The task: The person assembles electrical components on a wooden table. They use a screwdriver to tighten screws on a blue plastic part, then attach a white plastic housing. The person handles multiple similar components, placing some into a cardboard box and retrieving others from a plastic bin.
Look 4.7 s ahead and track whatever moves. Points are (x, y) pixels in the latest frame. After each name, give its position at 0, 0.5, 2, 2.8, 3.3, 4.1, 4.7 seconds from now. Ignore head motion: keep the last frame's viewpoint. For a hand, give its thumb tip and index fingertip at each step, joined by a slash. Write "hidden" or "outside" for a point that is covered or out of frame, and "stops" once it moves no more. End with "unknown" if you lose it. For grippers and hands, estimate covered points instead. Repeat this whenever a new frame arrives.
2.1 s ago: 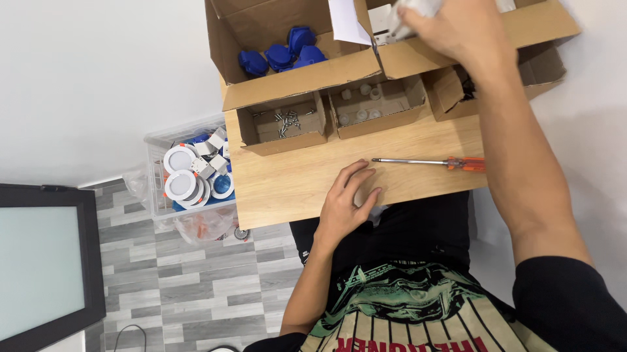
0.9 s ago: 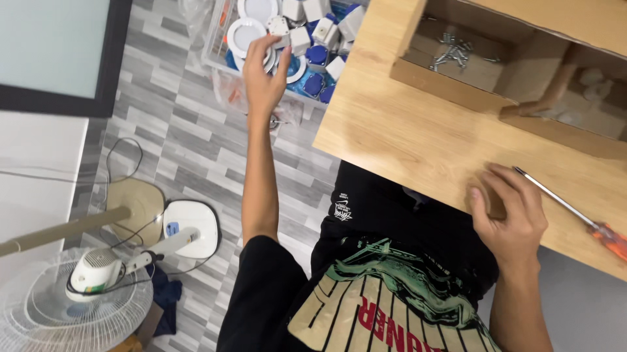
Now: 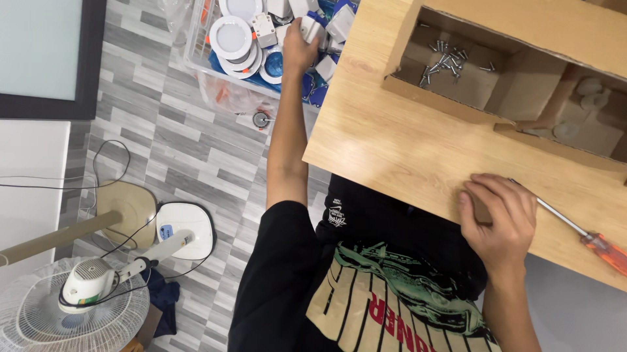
white and blue socket unit: (312, 27) (279, 104) (539, 238) (548, 239) (548, 237) (554, 241) (556, 242)
small white threaded cap: (292, 53) (261, 94) (499, 221) (501, 217) stops
left hand: (317, 35)/(299, 16) (283, 104)/(257, 81) (508, 232)/(522, 221) (502, 230)/(511, 215) (505, 228)/(515, 212) (507, 227)/(524, 213) (509, 226)/(528, 214)
right hand: (465, 187)/(466, 187) (463, 198)/(469, 196) (485, 225)/(513, 201) (490, 224)/(517, 202) stops

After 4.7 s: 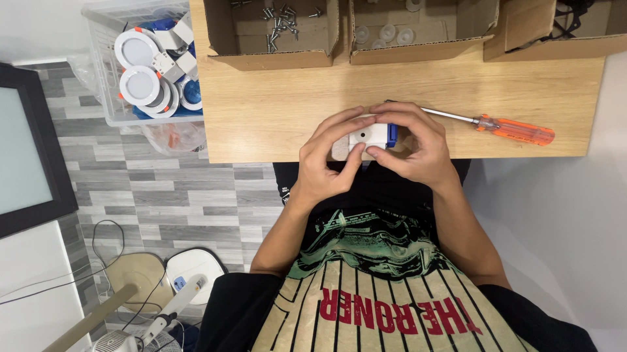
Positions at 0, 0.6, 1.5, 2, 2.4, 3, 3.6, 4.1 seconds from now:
small white threaded cap: (362, 135) (362, 136) (363, 134) (364, 136) (363, 136) (373, 50) (456, 9) (456, 9)
left hand: (366, 140)/(366, 122) (369, 141)/(363, 127) (369, 143)/(354, 118) (369, 143)/(354, 128) (369, 142)/(372, 125) (383, 65)/(377, 45) (396, 132)/(390, 117) (401, 155)/(388, 131)
right hand: (362, 145)/(372, 116) (364, 145)/(373, 116) (365, 146)/(373, 117) (365, 144)/(374, 117) (366, 145)/(376, 118) (368, 149)/(378, 121) (374, 149)/(385, 120) (491, 134)/(523, 111)

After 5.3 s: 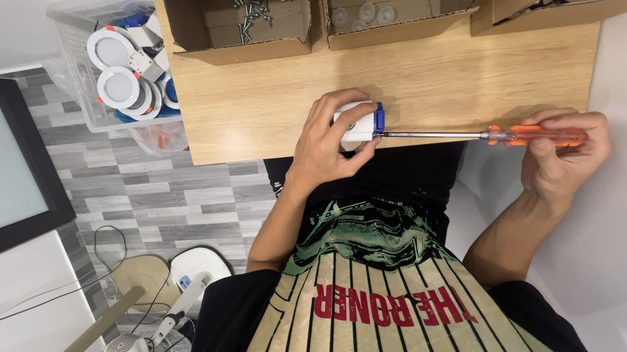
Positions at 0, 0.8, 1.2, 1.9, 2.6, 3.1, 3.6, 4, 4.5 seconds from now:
right hand: (537, 140)/(553, 126) (521, 128)/(518, 127) (503, 148)/(524, 137) (507, 146)/(525, 132) (511, 152)/(517, 125) (512, 146)/(524, 132) (517, 132)/(516, 125) (507, 150)/(525, 126) (512, 147)/(530, 131)

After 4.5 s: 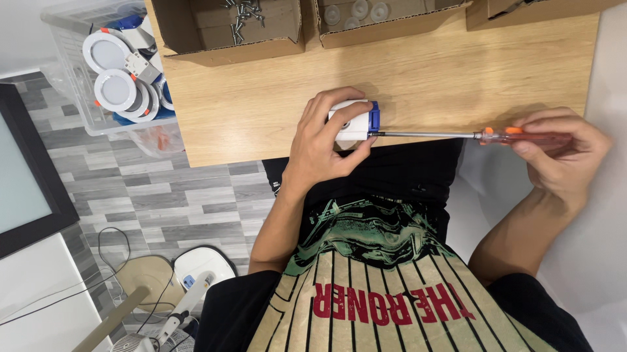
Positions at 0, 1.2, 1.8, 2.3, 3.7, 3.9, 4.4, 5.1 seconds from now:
orange-handled screwdriver: (476, 135) (473, 138) (475, 135) (478, 133) (471, 141) (476, 143) (486, 147) (488, 146)
left hand: (374, 132)/(368, 106) (371, 134)/(370, 106) (370, 136)/(369, 105) (369, 138)/(367, 107) (370, 135)/(367, 106) (372, 134)/(366, 107) (376, 137)/(376, 137) (277, 36)/(258, 44)
right hand: (511, 143)/(530, 126) (513, 136)/(518, 124) (530, 127)/(517, 123) (517, 153)/(530, 121) (509, 149)/(516, 135) (508, 157)/(526, 144) (522, 163)/(542, 149) (526, 163)/(546, 149)

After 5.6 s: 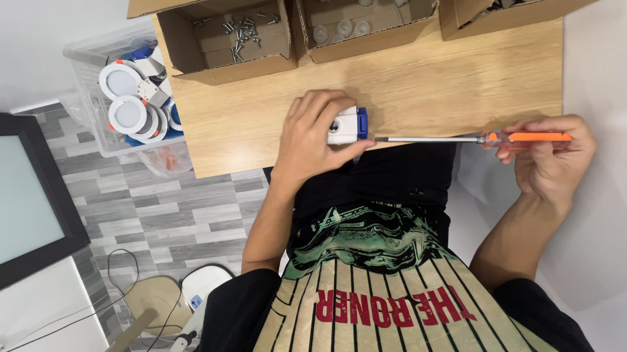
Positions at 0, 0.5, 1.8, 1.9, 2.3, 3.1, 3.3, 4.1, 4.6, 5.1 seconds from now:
orange-handled screwdriver: (477, 140) (472, 131) (460, 137) (458, 138) (459, 134) (457, 135) stops
left hand: (373, 140)/(352, 104) (372, 140)/(356, 114) (368, 142)/(362, 120) (368, 142)/(362, 121) (367, 140)/(362, 121) (368, 141)/(363, 121) (367, 141)/(363, 121) (367, 140)/(363, 121) (361, 138)/(363, 122) (359, 138)/(361, 122)
right hand: (540, 139)/(535, 129) (537, 139)/(534, 126) (521, 131)/(508, 130) (513, 128)/(501, 135) (496, 144)/(507, 129) (488, 149)/(502, 131) (504, 125)/(496, 118) (495, 142)/(508, 125) (503, 131)/(502, 122) (507, 130)/(495, 121)

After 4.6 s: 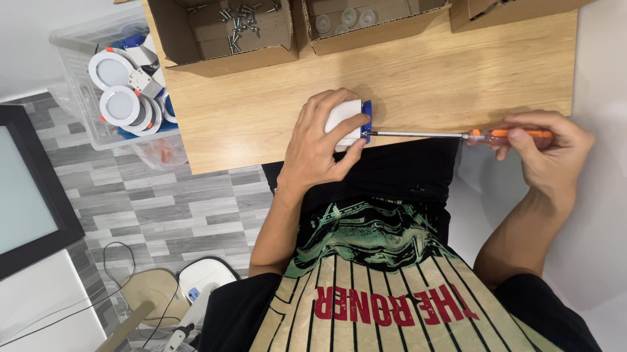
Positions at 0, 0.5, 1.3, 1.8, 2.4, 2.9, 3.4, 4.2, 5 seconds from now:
orange-handled screwdriver: (463, 136) (461, 137) (462, 140) (465, 139) (465, 139) (463, 139) (467, 141) (473, 141) (496, 141)
left hand: (365, 136)/(366, 119) (362, 135)/(365, 119) (362, 135)/(364, 120) (361, 133)/(364, 120) (361, 134)/(364, 119) (359, 134)/(364, 121) (361, 135)/(365, 121) (367, 133)/(367, 133) (264, 32)/(254, 37)
right hand: (509, 128)/(509, 119) (514, 128)/(501, 118) (516, 133)/(502, 123) (499, 156)/(513, 129) (494, 155)/(515, 136) (505, 144)/(507, 133) (503, 156)/(521, 148) (510, 160)/(534, 158) (541, 159)/(563, 158)

